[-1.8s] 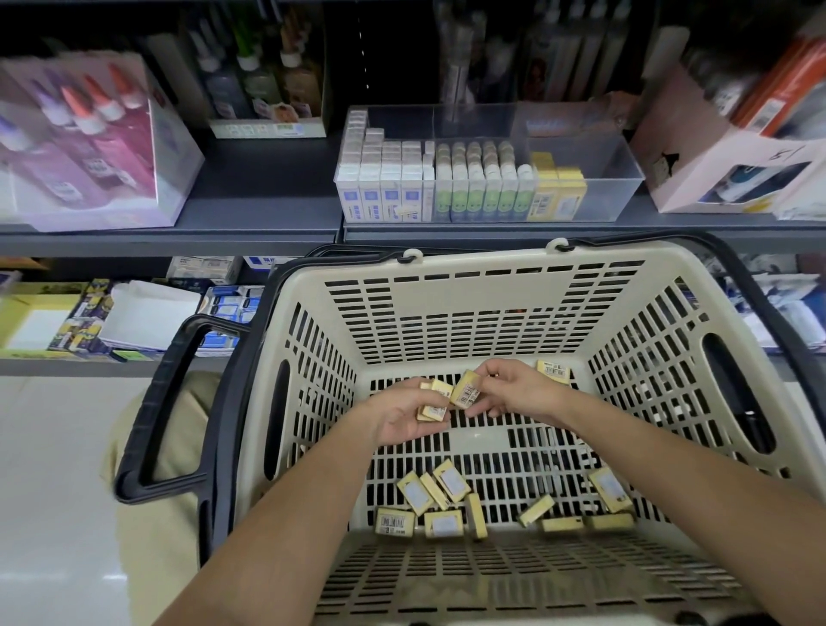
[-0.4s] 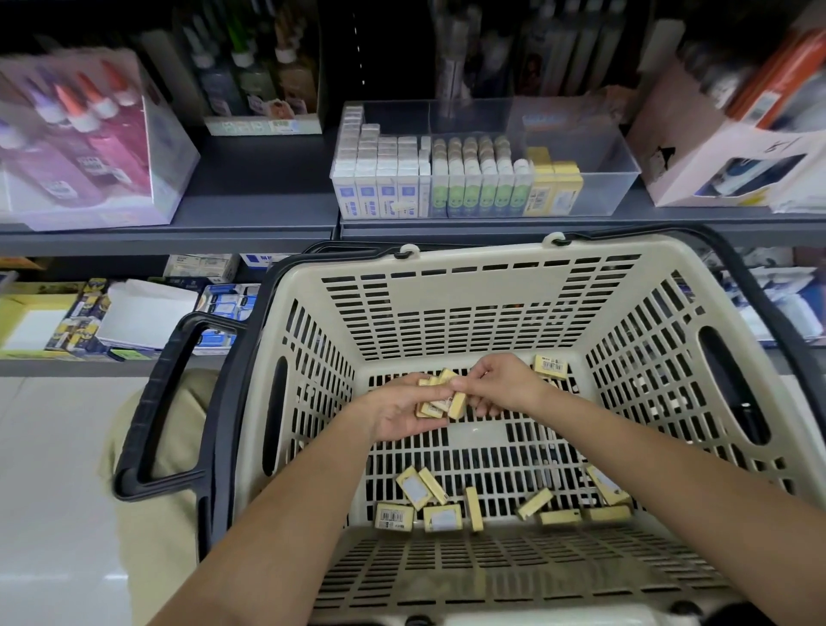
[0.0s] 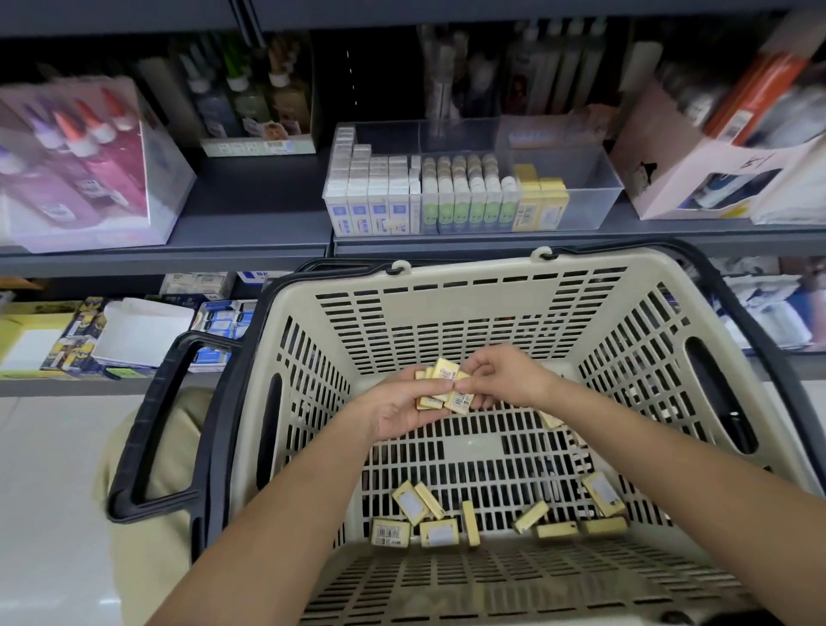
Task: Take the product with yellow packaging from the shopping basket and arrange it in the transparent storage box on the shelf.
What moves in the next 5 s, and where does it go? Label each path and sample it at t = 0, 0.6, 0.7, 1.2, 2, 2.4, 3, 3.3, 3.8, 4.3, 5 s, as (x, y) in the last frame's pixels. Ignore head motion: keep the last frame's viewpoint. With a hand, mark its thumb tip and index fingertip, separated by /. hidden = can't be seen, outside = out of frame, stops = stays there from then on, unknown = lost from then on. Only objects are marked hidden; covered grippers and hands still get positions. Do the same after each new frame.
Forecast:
yellow boxed eraser: (460, 401) (577, 163) (579, 138) (524, 167) (524, 167) hidden hidden hidden hidden hidden hidden
yellow boxed eraser: (447, 370) (510, 196) (510, 190) (506, 201) (567, 129) (543, 166) stops
yellow boxed eraser: (432, 401) (487, 198) (492, 192) (487, 203) (469, 204) (471, 204) (486, 205) (500, 212) (587, 183) (576, 208) (574, 209)
yellow boxed eraser: (423, 386) (470, 201) (473, 195) (472, 208) (464, 215) (468, 215) (470, 214) (479, 218) (483, 217) (495, 214) (600, 163)
left hand: (460, 386)/(458, 371) (519, 213)/(494, 181) (520, 205)/(497, 176) (515, 213)/(493, 187) (486, 213)/(487, 193) (490, 217)/(490, 193) (507, 224)/(500, 199) (516, 230)/(508, 204) (492, 220)/(498, 210) (501, 224)/(510, 199) (394, 213)/(385, 185)
right hand: (456, 384)/(460, 381) (576, 172)/(578, 160) (586, 143)/(586, 133) (551, 166)/(538, 173) (580, 122)/(575, 114) (557, 163)/(550, 160) (493, 201)/(483, 190) (508, 211)/(501, 198) (594, 178)/(585, 175) (583, 195)/(567, 185) (603, 152)/(604, 147)

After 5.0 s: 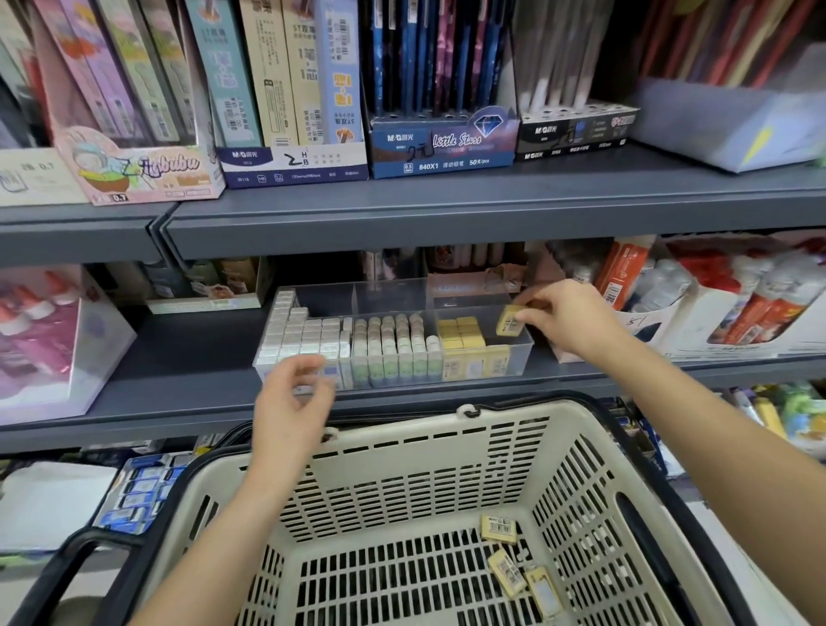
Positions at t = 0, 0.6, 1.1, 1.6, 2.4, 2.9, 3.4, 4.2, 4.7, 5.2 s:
yellow boxed eraser: (511, 320) (494, 342) hidden hidden hidden hidden hidden hidden hidden hidden
yellow boxed eraser: hidden hidden outside outside (358, 594) (353, 593) (318, 605) (317, 605) (318, 606) (325, 615)
yellow boxed eraser: hidden hidden outside outside (386, 601) (377, 597) (330, 595) (320, 614) (327, 608) (334, 616)
yellow boxed eraser: hidden hidden outside outside outside outside outside (375, 613) (346, 589) (355, 601)
left hand: (322, 378)/(313, 353) (300, 400)/(269, 367) (363, 550)/(358, 527) (327, 588)/(329, 569) (363, 557)/(381, 581) (373, 577)/(383, 563) (354, 581)/(347, 567) (358, 583)/(350, 565) (362, 588)/(343, 561) (371, 598)/(353, 572)
right hand: (511, 313)/(513, 306) (496, 327)/(486, 329) (390, 569)/(379, 553) outside (395, 593)/(389, 569) (392, 571)/(385, 555) outside (385, 620)/(382, 602) outside outside

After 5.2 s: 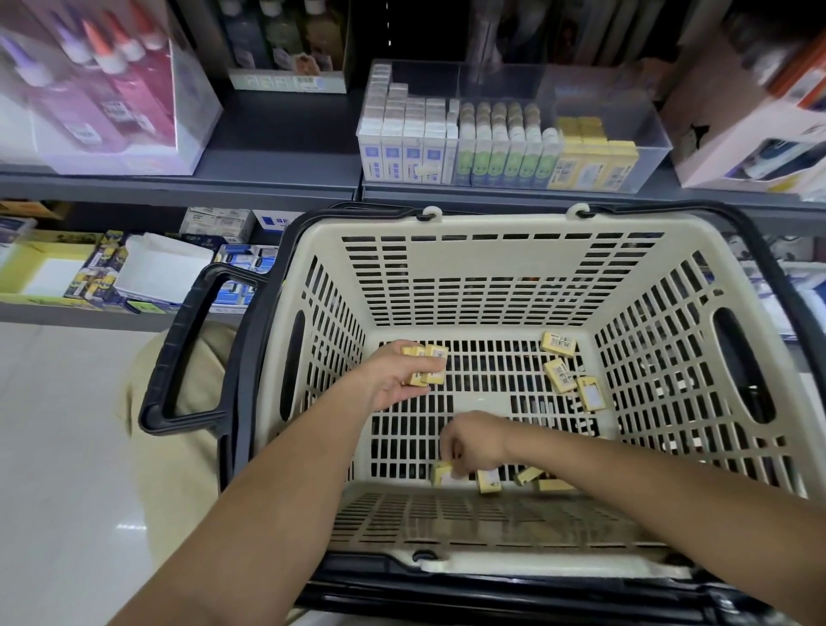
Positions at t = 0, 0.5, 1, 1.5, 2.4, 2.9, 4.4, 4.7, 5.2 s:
yellow boxed eraser: (416, 365) (434, 362) (485, 269) (520, 159) (518, 169) (509, 172) (528, 167) (531, 168) (517, 248)
yellow boxed eraser: (425, 365) (444, 364) (499, 270) (532, 162) (529, 171) (519, 172) (622, 109) (612, 129) hidden
yellow boxed eraser: (436, 364) (457, 365) (518, 268) (555, 155) (550, 163) (642, 103) (616, 134) hidden hidden
yellow boxed eraser: (448, 475) (476, 332) (552, 264) (654, 104) (630, 128) (618, 141) hidden hidden hidden
left hand: (448, 367)/(430, 350) (470, 363)/(459, 347) (534, 266)/(514, 239) (563, 170)/(545, 142) (559, 183)/(546, 156) (535, 174)/(532, 160) (537, 179)/(542, 146) (540, 179)/(545, 145) (531, 264)/(544, 235)
right hand: (448, 463)/(446, 452) (480, 331)/(479, 326) (562, 262)/(563, 241) (670, 98)/(663, 85) (560, 156)/(544, 150) (660, 92)/(642, 87) (636, 93)/(633, 91) (633, 116)/(624, 124) (571, 237)/(562, 234)

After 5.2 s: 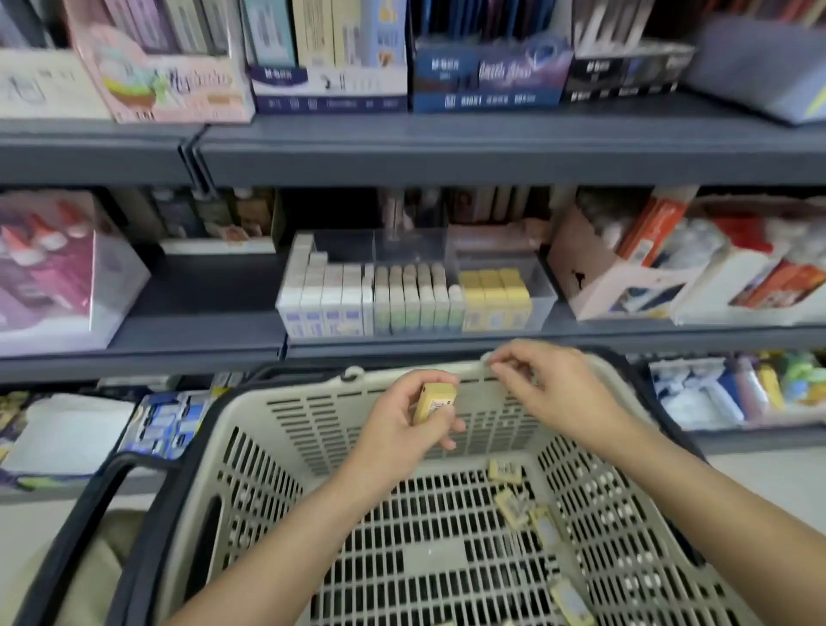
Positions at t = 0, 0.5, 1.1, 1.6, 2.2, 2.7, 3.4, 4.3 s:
yellow boxed eraser: (434, 403) (414, 510) (417, 528) (410, 544) (405, 550) (408, 521) (418, 533) (421, 366)
yellow boxed eraser: hidden outside (448, 562) (421, 551) (413, 557) (416, 521) (426, 539) (440, 367)
yellow boxed eraser: hidden hidden outside outside (470, 597) (429, 529) (434, 550) (456, 382)
yellow boxed eraser: hidden outside outside outside outside outside outside (489, 428)
left hand: (449, 417)/(456, 389) (435, 517)/(435, 499) (445, 557)/(439, 530) (432, 561)/(431, 532) (427, 565)/(423, 541) (439, 509)/(432, 503) (448, 540)/(443, 521) (461, 392)/(446, 350)
right hand: (483, 385)/(476, 380) outside/(434, 606) (439, 544)/(441, 538) outside/(476, 616) (468, 570)/(471, 578) (437, 529)/(441, 527) outside (489, 419)/(479, 406)

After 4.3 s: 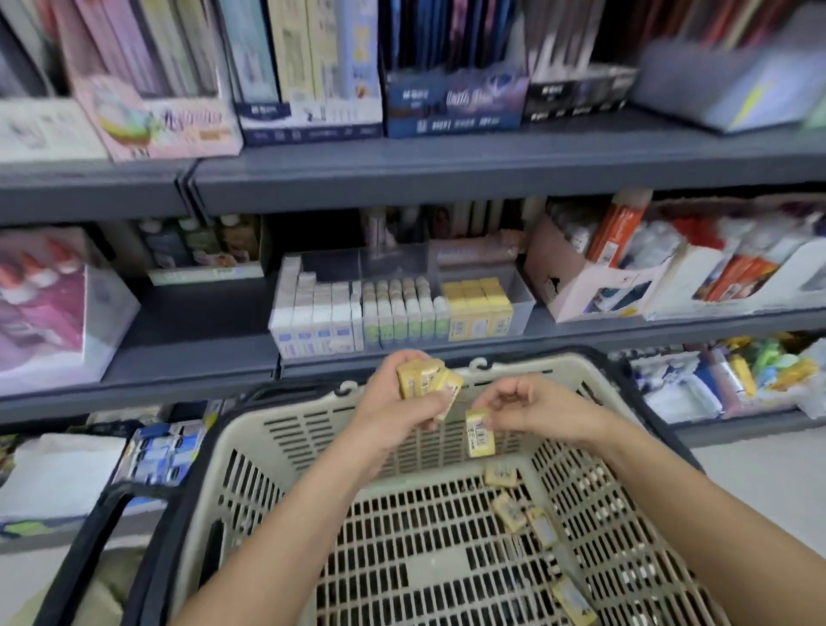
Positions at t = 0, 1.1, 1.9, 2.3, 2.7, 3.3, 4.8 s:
yellow boxed eraser: (412, 379) (400, 314) (402, 311) (399, 314) (398, 315) (404, 301) (451, 265)
yellow boxed eraser: (430, 379) (413, 315) (414, 313) (414, 311) (414, 312) (451, 256) hidden
yellow boxed eraser: (445, 391) (421, 307) (455, 244) (448, 273) hidden hidden hidden
yellow boxed eraser: (480, 434) (449, 275) hidden hidden hidden hidden hidden
left hand: (451, 401)/(435, 362) (442, 321)/(422, 294) (429, 313)/(421, 292) (430, 312)/(417, 294) (430, 310)/(418, 293) (412, 307)/(415, 287) (419, 327)/(418, 309)
right hand: (480, 426)/(470, 414) (442, 265)/(439, 269) (466, 240)/(458, 238) (450, 260)/(441, 265) (423, 300)/(408, 295) (460, 246)/(453, 245) (449, 260)/(439, 268)

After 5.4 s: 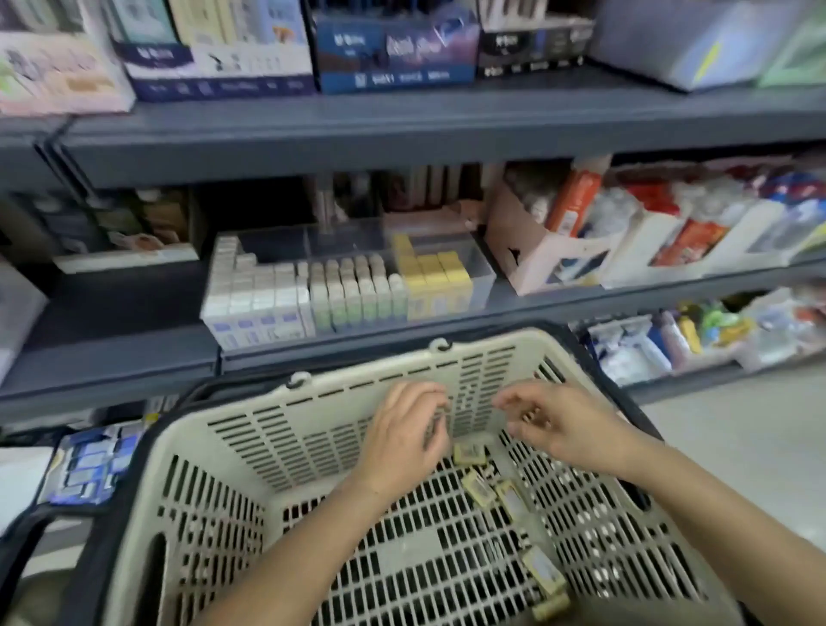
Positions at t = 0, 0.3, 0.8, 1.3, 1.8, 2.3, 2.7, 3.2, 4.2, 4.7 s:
yellow boxed eraser: (543, 569) (543, 569) (543, 569) (543, 569) (543, 569) (543, 569) (547, 581) (451, 509) (434, 526) (419, 518)
yellow boxed eraser: (470, 453) (470, 453) (462, 511) (435, 524) (432, 515) (422, 490) (413, 490) (390, 515) (390, 521) (397, 511)
yellow boxed eraser: (479, 489) (479, 489) (446, 496) (414, 503) (417, 510) (421, 517) (416, 513) (394, 523) (406, 534) (399, 538)
yellow boxed eraser: (511, 501) (511, 501) (510, 498) (482, 492) (457, 485) (440, 515) (434, 510) (410, 518) (412, 525) (415, 544)
left hand: (444, 417)/(448, 399) (486, 487)/(483, 439) (453, 513)/(449, 486) (416, 507)/(411, 476) (432, 519)/(428, 501) (443, 499)/(439, 490) (440, 504)/(433, 492) (421, 510)/(409, 503) (425, 536)/(418, 516) (429, 538)/(425, 513)
right hand: (503, 428)/(484, 405) (520, 504)/(505, 463) (515, 508)/(505, 478) (501, 505)/(490, 485) (463, 492)/(462, 478) (453, 498)/(453, 502) (534, 571)/(526, 549) (479, 513)/(480, 512) (456, 527)/(422, 508) (449, 526)/(432, 507)

